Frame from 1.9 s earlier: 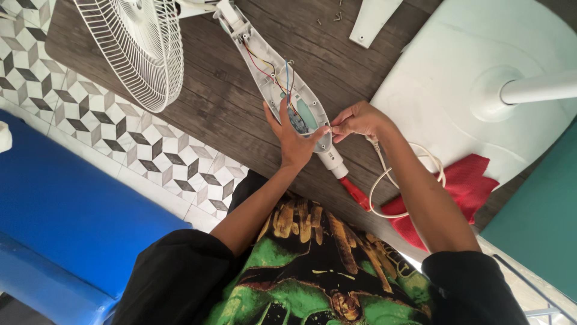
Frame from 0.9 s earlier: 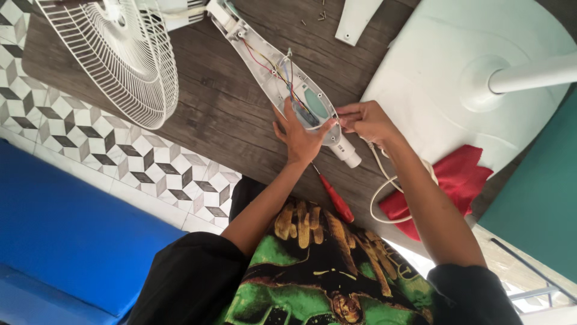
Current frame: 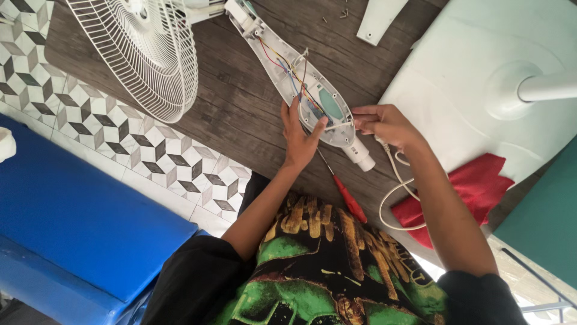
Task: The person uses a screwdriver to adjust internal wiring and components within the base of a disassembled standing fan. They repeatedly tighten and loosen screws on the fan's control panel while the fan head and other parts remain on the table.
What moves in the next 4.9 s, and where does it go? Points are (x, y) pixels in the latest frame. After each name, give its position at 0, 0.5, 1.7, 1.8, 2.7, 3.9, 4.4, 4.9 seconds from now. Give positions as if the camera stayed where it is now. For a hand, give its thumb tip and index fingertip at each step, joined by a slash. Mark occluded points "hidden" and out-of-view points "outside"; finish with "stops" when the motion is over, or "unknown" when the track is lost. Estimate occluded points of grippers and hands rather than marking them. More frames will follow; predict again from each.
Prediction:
red screwdriver with yellow cap: (343, 190) (343, 190) (344, 186) (346, 187) (509, 230) (452, 174) (434, 164) (433, 166)
white fan head with open neck housing: (302, 88) (300, 87) (304, 90) (305, 89) (312, 96) (330, 90) (321, 103) (321, 103)
white power cord with plug: (398, 172) (397, 171) (413, 172) stops
left hand: (327, 121)/(296, 96) (324, 125)/(302, 93) (310, 106)/(287, 81) (309, 97)/(279, 80) (315, 96)/(293, 74) (326, 97)/(300, 71) (321, 116)/(301, 97) (316, 125)/(296, 102)
right hand: (357, 124)/(355, 113) (353, 123)/(346, 112) (343, 199)/(351, 178) (347, 199)/(350, 179) (523, 257)/(520, 227) (430, 158)/(434, 152) (418, 149)/(421, 143) (430, 149)/(431, 147)

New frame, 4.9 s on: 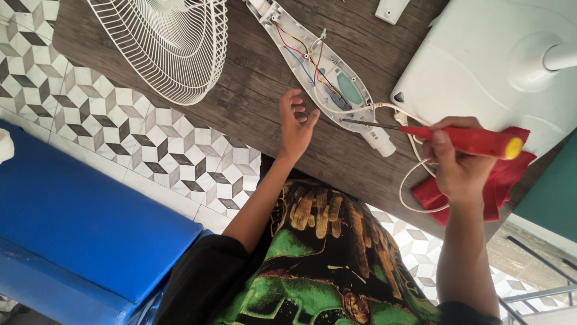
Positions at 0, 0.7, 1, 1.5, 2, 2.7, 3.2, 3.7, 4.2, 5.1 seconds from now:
red screwdriver with yellow cap: (446, 137) (485, 154) (480, 154) (465, 141) (461, 133) (470, 139) (472, 134) (492, 149) (458, 161) (447, 143)
left hand: (319, 113)/(299, 90) (341, 127)/(339, 121) (339, 129)/(337, 123) (328, 132)/(330, 124) (327, 134)/(320, 128) (330, 129)/(327, 121) (341, 141)/(337, 134) (325, 106)/(327, 100) (343, 107)/(349, 93) (335, 111)/(351, 101)
right hand: (439, 131)/(440, 130) (519, 154)/(495, 153) (504, 150)/(484, 151) (491, 135)/(471, 144) (490, 126)/(473, 136) (492, 133)/(475, 138) (475, 131)/(466, 129) (485, 143)/(495, 140) (442, 151)/(457, 153) (423, 137)/(442, 131)

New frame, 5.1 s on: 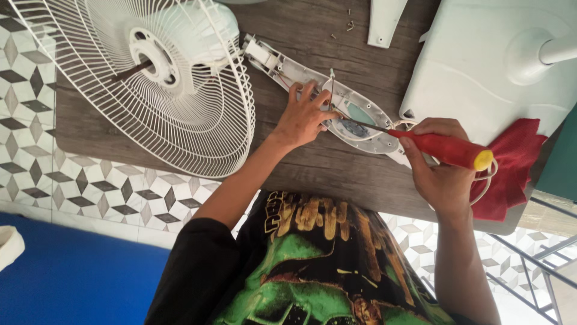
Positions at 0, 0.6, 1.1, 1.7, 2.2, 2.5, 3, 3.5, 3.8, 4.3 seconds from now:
red screwdriver with yellow cap: (426, 143) (418, 132) (409, 139) (407, 129) (418, 127) (422, 129) (409, 129) (401, 133) (408, 134) (408, 136)
right hand: (403, 140)/(418, 132) (395, 134)/(412, 121) (394, 148)/(399, 127) (392, 139)/(404, 118) (403, 135)/(425, 111) (402, 135)/(432, 114) (398, 141)/(421, 119) (389, 141)/(404, 120) (389, 138)/(415, 116) (398, 147)/(414, 125)

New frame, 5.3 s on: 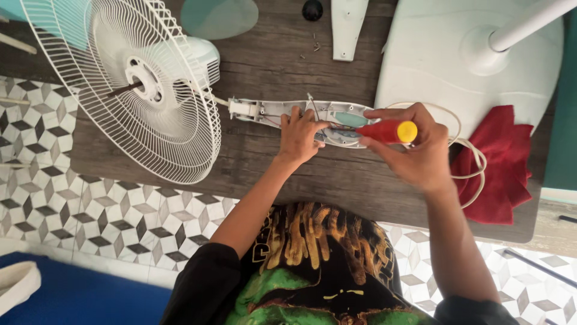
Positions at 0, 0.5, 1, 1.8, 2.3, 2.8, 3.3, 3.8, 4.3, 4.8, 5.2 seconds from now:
red screwdriver with yellow cap: (377, 132) (379, 131) (371, 131) (380, 131) (375, 130) (381, 130) (390, 139) (388, 133) (390, 132) (389, 130) (378, 129)
right hand: (365, 137)/(385, 120) (364, 135)/(385, 117) (365, 148)/(376, 122) (374, 145)/(387, 118) (373, 144)/(379, 120) (376, 140)/(390, 118) (381, 140)/(408, 123) (378, 143)/(405, 114) (388, 146)/(405, 114) (385, 142)/(396, 115) (385, 149)/(395, 117)

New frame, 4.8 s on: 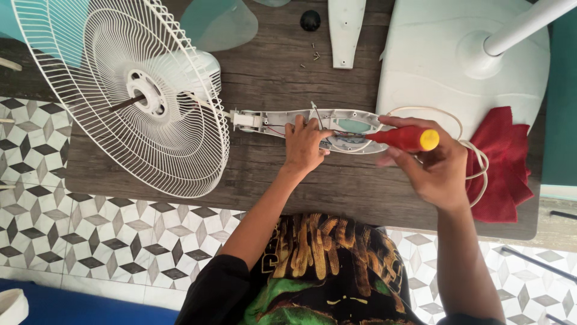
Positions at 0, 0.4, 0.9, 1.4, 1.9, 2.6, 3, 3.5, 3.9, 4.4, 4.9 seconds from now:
red screwdriver with yellow cap: (391, 137) (380, 137) (385, 137) (388, 145) (388, 143) (387, 141) (383, 141) (386, 136) (386, 123) (389, 128) (381, 131)
right hand: (387, 149)/(398, 122) (387, 155)/(397, 125) (387, 142)/(414, 118) (378, 142)/(410, 125) (377, 136)/(410, 120) (387, 154)/(392, 129) (387, 155)/(391, 125) (386, 150)/(396, 119) (384, 136)/(403, 103) (386, 135)/(411, 105) (376, 135)/(396, 106)

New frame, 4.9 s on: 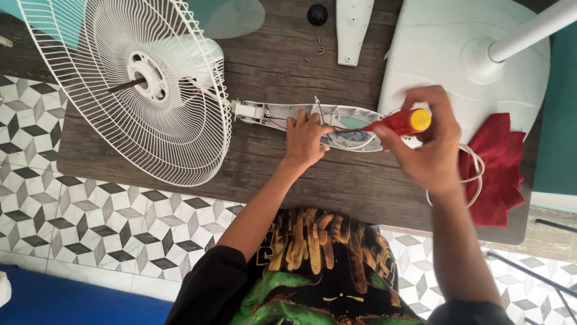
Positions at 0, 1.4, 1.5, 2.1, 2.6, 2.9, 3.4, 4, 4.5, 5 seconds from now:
red screwdriver with yellow cap: (386, 125) (400, 126) (394, 124) (400, 121) (398, 120) (417, 118) (426, 120) (437, 117) (435, 120) (438, 125)
right hand: (380, 129)/(403, 100) (398, 135)/(423, 98) (410, 136)/(431, 91) (400, 119)/(431, 90) (417, 133)/(447, 90) (433, 115)/(473, 90) (448, 125)/(497, 81) (470, 110)/(495, 90) (467, 112)/(489, 98) (472, 119)/(494, 105)

